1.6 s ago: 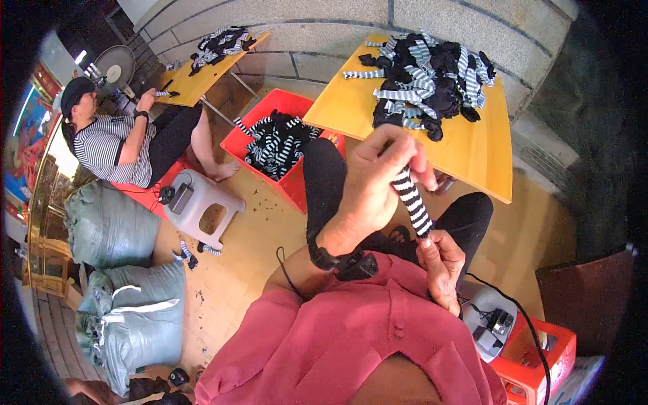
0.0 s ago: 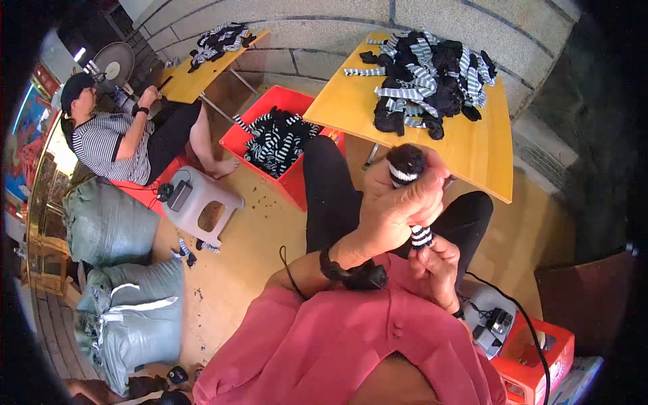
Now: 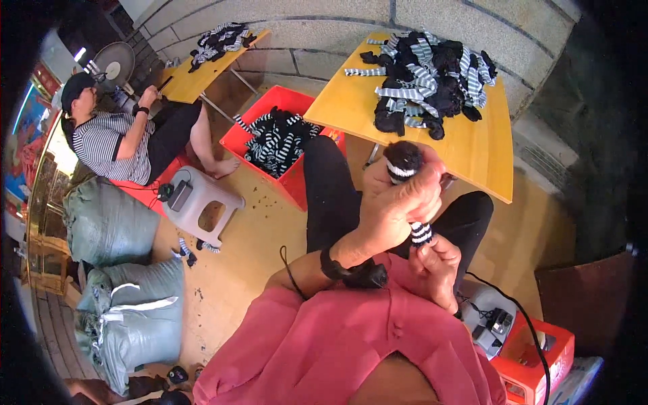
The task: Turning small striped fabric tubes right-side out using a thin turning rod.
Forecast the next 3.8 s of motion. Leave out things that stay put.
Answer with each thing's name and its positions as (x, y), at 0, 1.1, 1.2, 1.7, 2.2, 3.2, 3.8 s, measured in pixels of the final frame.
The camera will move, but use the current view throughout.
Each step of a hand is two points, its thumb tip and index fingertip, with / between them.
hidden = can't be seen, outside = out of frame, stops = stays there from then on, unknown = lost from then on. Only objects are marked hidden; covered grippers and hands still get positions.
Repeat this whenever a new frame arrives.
black-and-white striped fabric tube with black foot: (408, 184) (415, 179) (411, 180) (424, 181) (404, 175) (412, 199) (417, 204)
left hand: (429, 176)/(440, 169) (421, 178)/(436, 187) (399, 158)/(427, 153) (432, 188)/(447, 199) (374, 142)/(378, 118) (421, 177)/(428, 204) (413, 168)/(428, 146)
right hand: (421, 247)/(416, 253) (428, 240)/(420, 237) (428, 241)/(421, 241) (428, 237)/(424, 239) (424, 246)/(423, 243) (438, 243)/(436, 242) (429, 247)/(427, 233)

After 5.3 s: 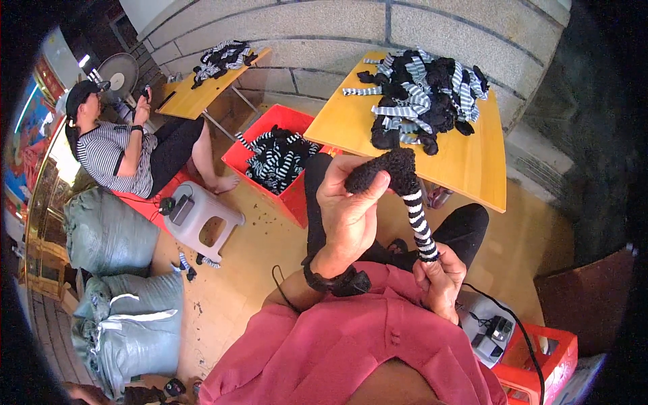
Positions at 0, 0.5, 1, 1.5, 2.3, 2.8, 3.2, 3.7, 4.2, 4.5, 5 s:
black-and-white striped fabric tube with black foot: (411, 197) (422, 189) (405, 194) (413, 208) (413, 203) (401, 204) (404, 209) (405, 201) (387, 190) (345, 184) (389, 224)
thin black turning rod with brass band: hidden hidden hidden hidden hidden hidden hidden hidden hidden (417, 213) (433, 165)
left hand: (384, 177)/(368, 162) (379, 191)/(348, 142) (377, 170)/(378, 150) (402, 191)/(400, 183) (418, 196)/(412, 195) (383, 168)/(388, 159) (400, 183)/(399, 184) (403, 183)/(401, 190) (363, 147)/(366, 144) (328, 140)/(337, 140) (399, 175)/(408, 173)
right hand: (425, 256)/(423, 246) (434, 250)/(437, 236) (431, 254)/(433, 242) (426, 255)/(428, 239) (417, 248)/(422, 225) (417, 252)/(418, 232) (418, 254)/(423, 230) (423, 244)/(428, 222) (418, 247)/(419, 227) (441, 247)/(439, 244) (398, 202)/(397, 198)

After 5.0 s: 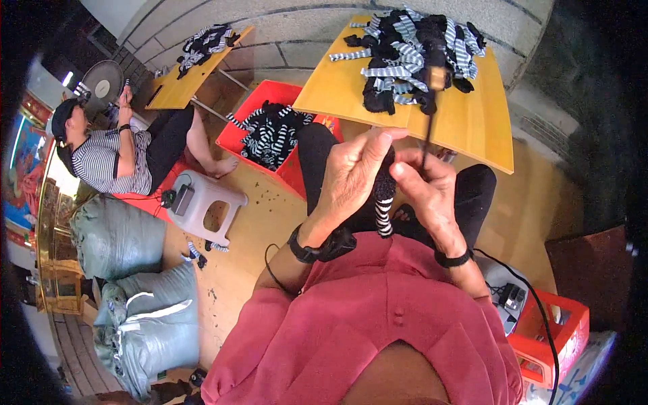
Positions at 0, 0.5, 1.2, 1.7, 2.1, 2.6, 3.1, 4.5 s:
black-and-white striped fabric tube with black foot: (384, 192) (391, 180) (401, 178) (380, 171) (344, 156) (304, 126) (357, 145) (393, 167)
thin black turning rod with brass band: (429, 124) (472, 123) (495, 135) (455, 110) (432, 130) (394, 191) (406, 202) hidden
left hand: (389, 137)/(401, 134) (385, 173)/(377, 142) (372, 164)/(370, 149) (389, 167)/(389, 158) (349, 133)/(353, 139) (283, 103)/(287, 96) (345, 125)/(347, 108) (369, 135)/(392, 127)
right hand: (393, 167)/(392, 162) (407, 158)/(404, 157) (427, 149)/(425, 160) (398, 148)/(399, 152) (437, 174)/(417, 178) (425, 232)/(421, 226) (417, 219)/(414, 208) (411, 222)/(395, 197)

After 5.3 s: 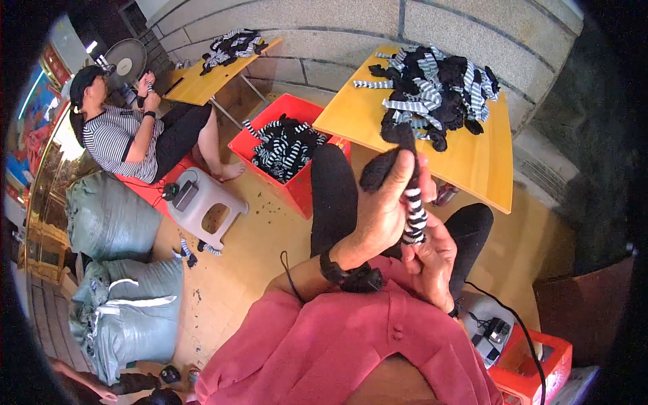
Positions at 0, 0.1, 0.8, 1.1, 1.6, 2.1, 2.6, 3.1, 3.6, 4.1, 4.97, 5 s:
black-and-white striped fabric tube with black foot: (410, 186) (416, 177) (424, 178) (408, 179) (416, 201) (419, 203) (422, 195) (402, 209) (400, 201) (305, 169) hidden hidden
left hand: (401, 153)/(421, 163) (396, 155)/(413, 146) (390, 150)/(396, 129) (386, 151)/(385, 133) (424, 191)/(428, 176) (422, 171)/(428, 184) (405, 160)/(419, 150) (397, 159)/(410, 166) (403, 172)/(410, 179) (297, 144)/(290, 140) (305, 154)/(305, 150) (313, 154)/(314, 151)
right hand: (415, 238)/(417, 210) (419, 235)/(424, 209) (429, 248)/(427, 223) (426, 246)/(428, 223) (424, 240)/(429, 214) (426, 242)/(438, 215) (428, 241)/(425, 216) (420, 244)/(431, 217) (413, 243)/(409, 216) (420, 247)/(412, 239) (440, 146)/(448, 149) (442, 148)/(449, 151)

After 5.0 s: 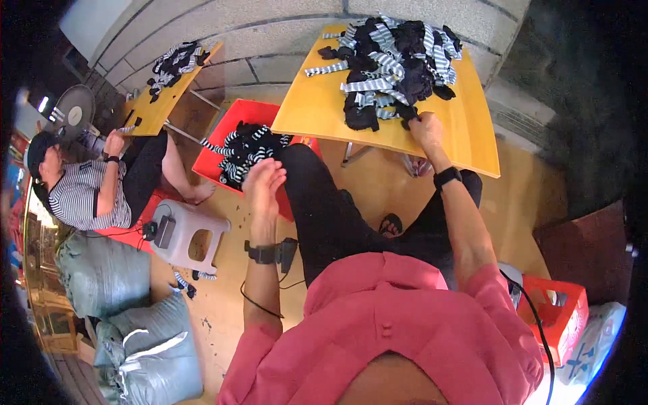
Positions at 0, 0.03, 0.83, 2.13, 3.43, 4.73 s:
thin black turning rod with brass band: hidden hidden (427, 115) (455, 139) stops
pale striped inside-out fabric tube with black foot: (406, 112) (409, 113) (389, 145) (411, 205) (405, 216) (401, 212)
left hand: (269, 165)/(268, 160) (277, 163)/(277, 159) (394, 148)/(396, 148) (402, 188)/(400, 180) (399, 205)/(399, 204) (389, 204)/(382, 193)
right hand: (413, 121)/(421, 122) (415, 122)/(423, 124) (440, 138)/(439, 139) (401, 206)/(396, 208) (408, 209)/(406, 209) (405, 217)/(402, 220)

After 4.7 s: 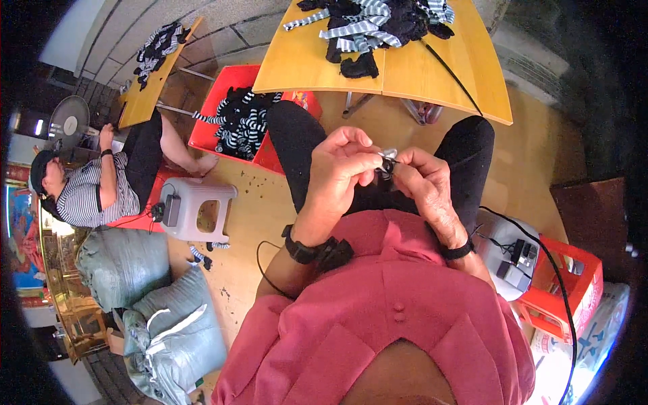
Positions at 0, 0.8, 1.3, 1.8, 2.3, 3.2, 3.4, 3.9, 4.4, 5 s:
pale striped inside-out fabric tube with black foot: (388, 164) (396, 157) (385, 155) (389, 172) (397, 142) (396, 142) (403, 154) (396, 164) (400, 145) (399, 145)
left hand: (375, 155)/(366, 142) (390, 171)/(382, 154) (388, 171)/(376, 163) (381, 163)/(377, 152) (388, 175)/(384, 149) (394, 180)/(382, 155) (391, 169)/(384, 152) (380, 163)/(374, 149) (385, 164)/(377, 150) (381, 161)/(376, 154)
right hand: (398, 169)/(395, 173) (397, 171)/(400, 170) (399, 170)/(400, 164) (404, 170)/(399, 173) (399, 163)/(397, 159) (405, 166)/(403, 162) (408, 170)/(401, 164) (393, 180)/(395, 179) (405, 168)/(400, 164) (398, 172)/(400, 166)

